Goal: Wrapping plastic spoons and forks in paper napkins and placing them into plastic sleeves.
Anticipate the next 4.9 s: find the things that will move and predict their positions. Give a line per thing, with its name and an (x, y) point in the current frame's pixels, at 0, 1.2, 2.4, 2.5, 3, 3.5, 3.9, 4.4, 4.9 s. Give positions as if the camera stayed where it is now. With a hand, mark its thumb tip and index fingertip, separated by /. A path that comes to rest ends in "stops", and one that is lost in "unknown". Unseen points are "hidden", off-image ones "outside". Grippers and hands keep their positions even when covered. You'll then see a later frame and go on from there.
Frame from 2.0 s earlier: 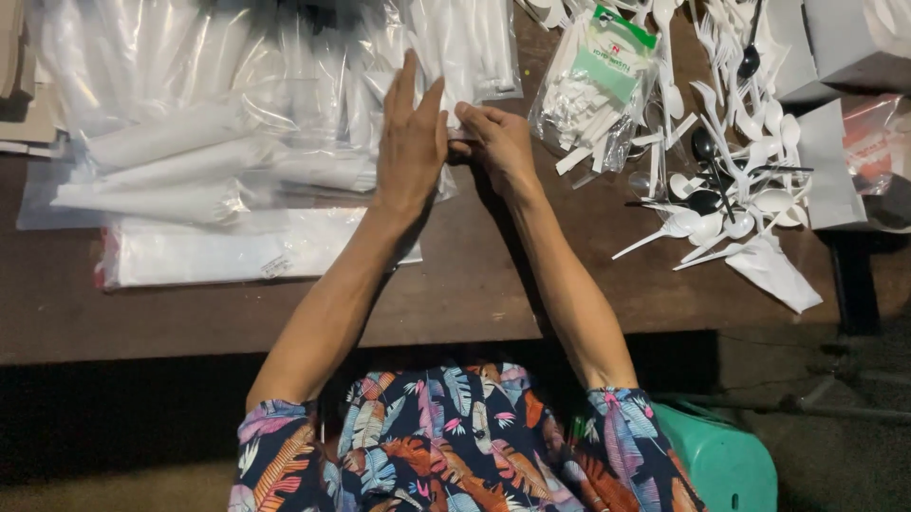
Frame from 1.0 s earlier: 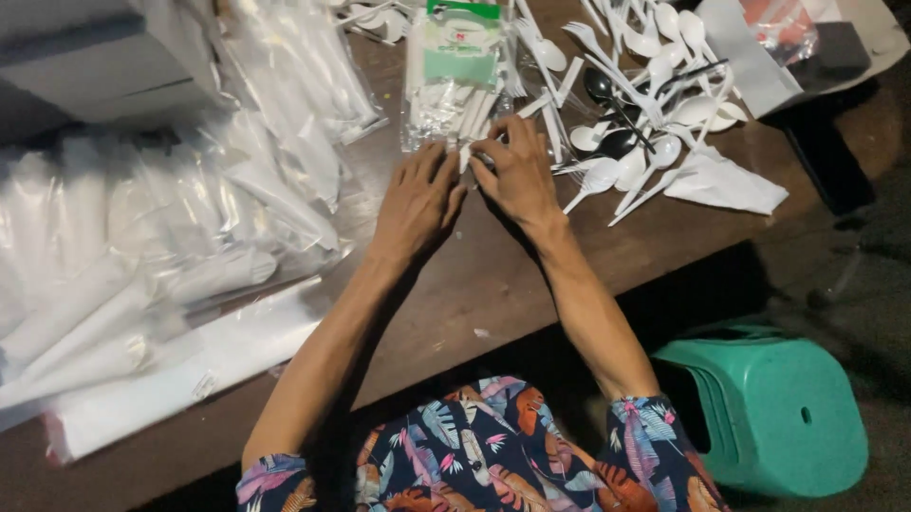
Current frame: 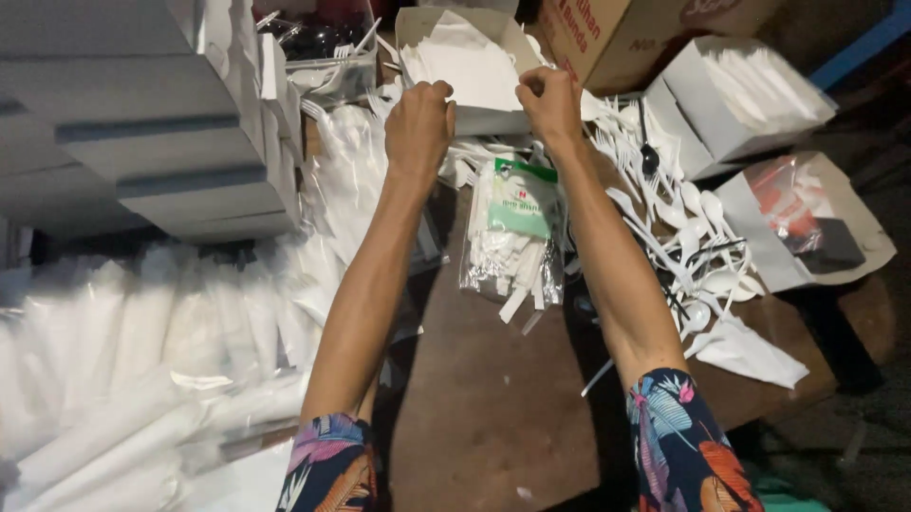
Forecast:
stack of white paper napkins: (460, 64) (461, 60) (488, 72) (467, 111) (479, 316) (470, 392) (461, 330) (457, 322) (441, 325)
left hand: (446, 107)/(445, 102) (422, 85)/(435, 42) (392, 51)/(438, 81) (420, 85)/(462, 102) (463, 315)/(463, 289) (438, 388)/(428, 343) (426, 318)/(423, 293) (427, 302)/(412, 269) (476, 369)/(442, 318)
right hand: (521, 87)/(517, 83) (473, 118)/(460, 81) unknown

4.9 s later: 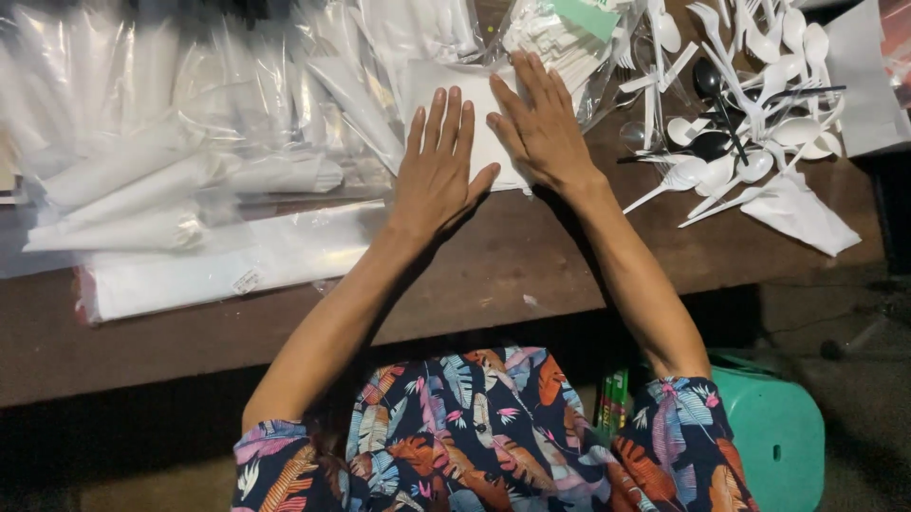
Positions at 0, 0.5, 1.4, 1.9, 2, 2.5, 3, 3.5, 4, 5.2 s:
stack of white paper napkins: (467, 125) (474, 127) (474, 126) (474, 126) (474, 126) (474, 126) (474, 126) (474, 126) (474, 126) (483, 106)
single white paper napkin: hidden hidden hidden hidden hidden hidden hidden (475, 114) (493, 113) (514, 252)
clear bag of wrapped toothpicks with green label: (567, 37) (567, 37) (569, 6) (568, 2) outside (569, 6) (579, 6) (573, 24) (592, 33) (592, 33)
left hand: (499, 164)/(470, 100) (517, 182)/(493, 107) (489, 185)/(494, 167) (490, 174)/(498, 163) (492, 173)/(495, 163) (506, 193)/(489, 172) (495, 185)/(487, 174) (489, 154)/(488, 149) (478, 117)/(485, 113) (510, 163)/(508, 111)
right hand: (494, 116)/(490, 73) (556, 111)/(565, 74) (575, 48)/(583, 51) (591, 48)/(566, 35) (591, 45)/(565, 32) (587, 34)/(587, 42) (603, 34)/(598, 26) (588, 44)/(590, 45) (523, 121)/(514, 112) (527, 193)/(524, 148)

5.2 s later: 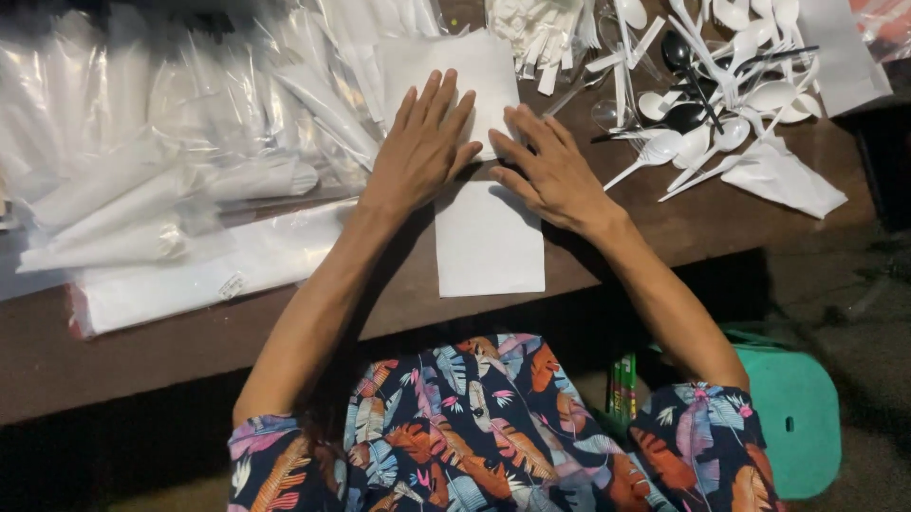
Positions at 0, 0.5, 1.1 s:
single white paper napkin: (490, 238) (470, 238) (477, 241)
left hand: (479, 150)/(473, 99) (473, 278)/(464, 211) (579, 122)/(595, 96)
right hand: (497, 177)/(490, 133) (490, 240)/(480, 218) (716, 37)/(728, 20)

